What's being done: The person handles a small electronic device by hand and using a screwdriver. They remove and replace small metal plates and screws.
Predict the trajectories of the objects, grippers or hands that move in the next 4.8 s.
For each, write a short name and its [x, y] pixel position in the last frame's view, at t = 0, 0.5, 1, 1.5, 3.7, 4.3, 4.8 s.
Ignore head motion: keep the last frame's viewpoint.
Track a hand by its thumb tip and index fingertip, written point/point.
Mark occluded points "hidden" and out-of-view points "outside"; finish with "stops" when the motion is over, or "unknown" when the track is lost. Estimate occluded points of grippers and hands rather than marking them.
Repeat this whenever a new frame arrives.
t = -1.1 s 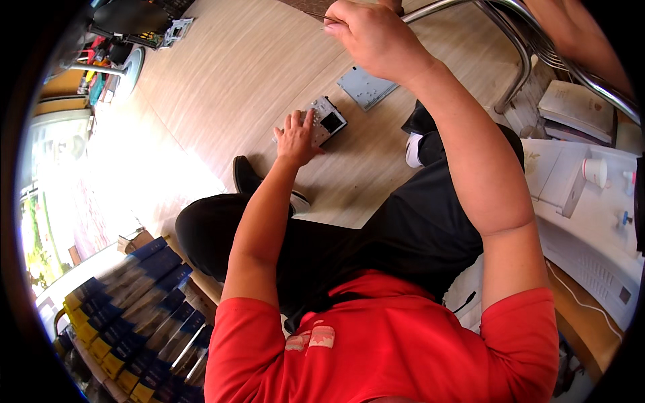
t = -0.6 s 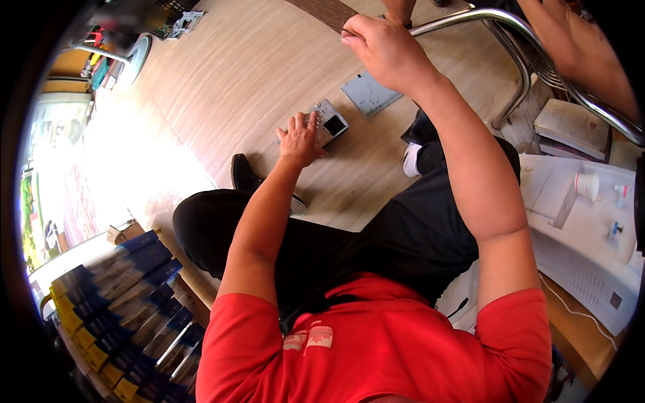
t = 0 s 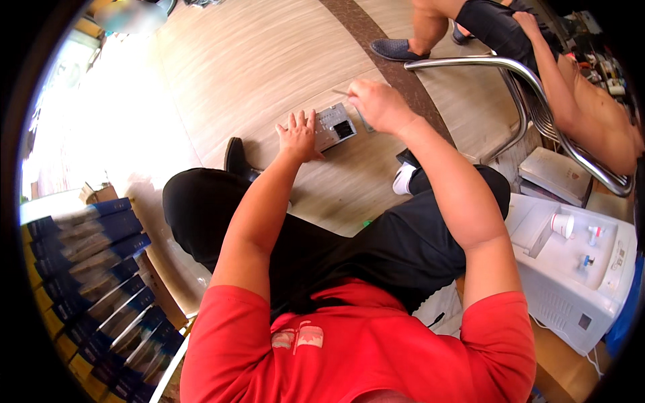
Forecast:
small screwdriver: [345, 94] [338, 123] [337, 129] hidden [344, 107] [342, 117] [338, 124]
right hand: [351, 99]/[353, 96] [343, 127]/[345, 125] [342, 128]/[343, 127] [346, 127]/[346, 125] [350, 120]/[351, 119] [351, 117]/[348, 118] [346, 118]/[344, 119]

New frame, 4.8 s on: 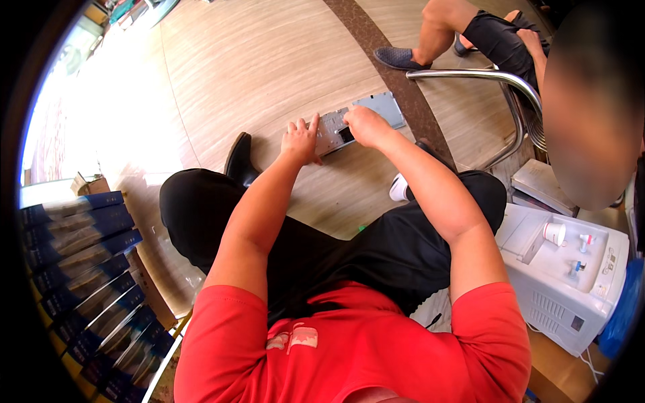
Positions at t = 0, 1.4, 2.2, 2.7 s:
left hand: [318, 164]/[316, 114] [315, 163]/[315, 117] [312, 165]/[328, 127] [309, 164]/[328, 128]
right hand: [351, 121]/[348, 123] [343, 127]/[343, 129] [329, 130]/[331, 126] [327, 129]/[329, 126]

